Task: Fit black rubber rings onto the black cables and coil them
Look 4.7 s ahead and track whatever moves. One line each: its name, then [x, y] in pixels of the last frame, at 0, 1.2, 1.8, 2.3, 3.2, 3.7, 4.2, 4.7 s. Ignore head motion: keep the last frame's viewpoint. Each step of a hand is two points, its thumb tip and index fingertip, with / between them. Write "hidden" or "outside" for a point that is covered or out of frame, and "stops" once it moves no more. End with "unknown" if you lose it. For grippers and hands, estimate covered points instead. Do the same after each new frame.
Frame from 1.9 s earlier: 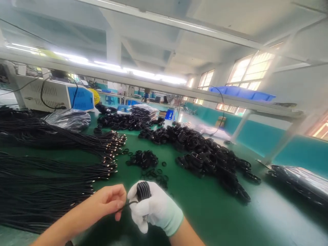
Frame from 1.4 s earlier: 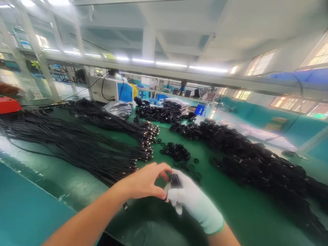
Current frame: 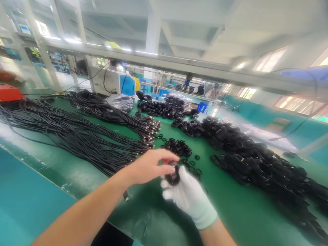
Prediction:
black cable: [173, 176] [167, 176] [165, 178] [162, 185] [165, 184] [163, 179] stops
left hand: [173, 168]/[181, 161] [169, 181]/[170, 179] [167, 182]/[165, 181] [154, 178]/[163, 173] [156, 172]/[166, 171] [162, 182]/[159, 185] [153, 175]/[164, 174] [156, 164]/[166, 164]
right hand: [182, 167]/[168, 169] [164, 186]/[159, 170] [163, 186]/[157, 172] [160, 189]/[152, 179] [160, 185]/[156, 183] [158, 190]/[155, 177] [157, 192]/[152, 176] [171, 175]/[159, 171]

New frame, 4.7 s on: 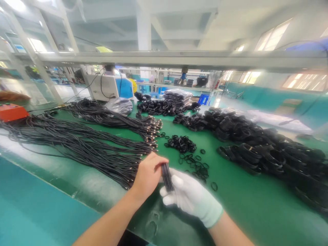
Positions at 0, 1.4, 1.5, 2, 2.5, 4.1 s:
black cable: [167, 178] [168, 177] [168, 176] [210, 155] [229, 170] hidden
left hand: [160, 164]/[169, 163] [162, 167]/[170, 163] [161, 168]/[171, 163] [160, 159]/[160, 156] [165, 163]/[164, 161] [164, 167]/[166, 171]
right hand: [174, 174]/[162, 171] [171, 172]/[161, 169] [171, 175]/[162, 169] [207, 163]/[210, 147] [240, 164]/[238, 162] [219, 129]/[220, 127]

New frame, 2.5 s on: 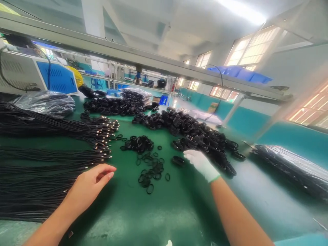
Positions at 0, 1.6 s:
left hand: [114, 173]/[115, 171] [114, 177]/[117, 181]
right hand: [185, 154]/[184, 153] [170, 128]/[171, 126]

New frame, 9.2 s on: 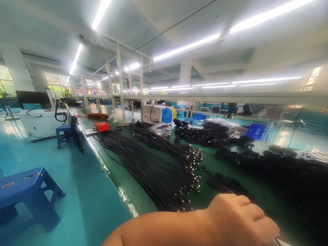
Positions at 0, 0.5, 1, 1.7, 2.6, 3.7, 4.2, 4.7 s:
black cable: [277, 241] [230, 113] [245, 245] outside outside outside outside outside
left hand: [263, 226]/[263, 229] [155, 115]/[158, 114] [190, 173]/[194, 166] [260, 239]/[259, 245] outside outside/[243, 243] [227, 243]/outside [240, 236]/[239, 241]

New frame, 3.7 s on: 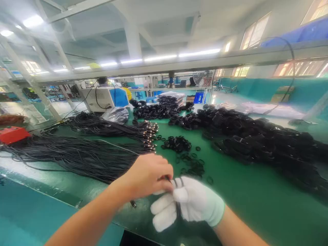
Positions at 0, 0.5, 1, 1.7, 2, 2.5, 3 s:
black cable: [177, 195] [187, 177] [173, 203] [169, 208] [165, 211] [175, 182] [163, 204]
left hand: [175, 187]/[167, 183] [164, 188]/[166, 193] [168, 179]/[168, 182] [164, 194]/[160, 193] [159, 187]/[163, 192] [161, 198]/[163, 205] [161, 192]/[157, 189]
right hand: [175, 197]/[157, 198] [188, 162]/[186, 164] [174, 197]/[161, 196] [167, 201]/[154, 200] [159, 206]/[152, 201] [176, 166]/[169, 160] [158, 198]/[148, 195]

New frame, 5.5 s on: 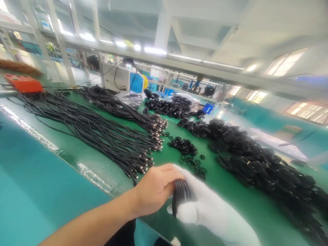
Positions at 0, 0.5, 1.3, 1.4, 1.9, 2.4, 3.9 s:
black cable: [181, 194] [185, 184] [183, 185] [181, 188] [186, 181] [185, 184] [215, 170]
left hand: [175, 182]/[187, 186] [179, 173]/[187, 172] [176, 177]/[175, 176] [175, 179]/[176, 175] [179, 176]/[180, 174] [175, 173]/[181, 170] [199, 156]/[199, 161]

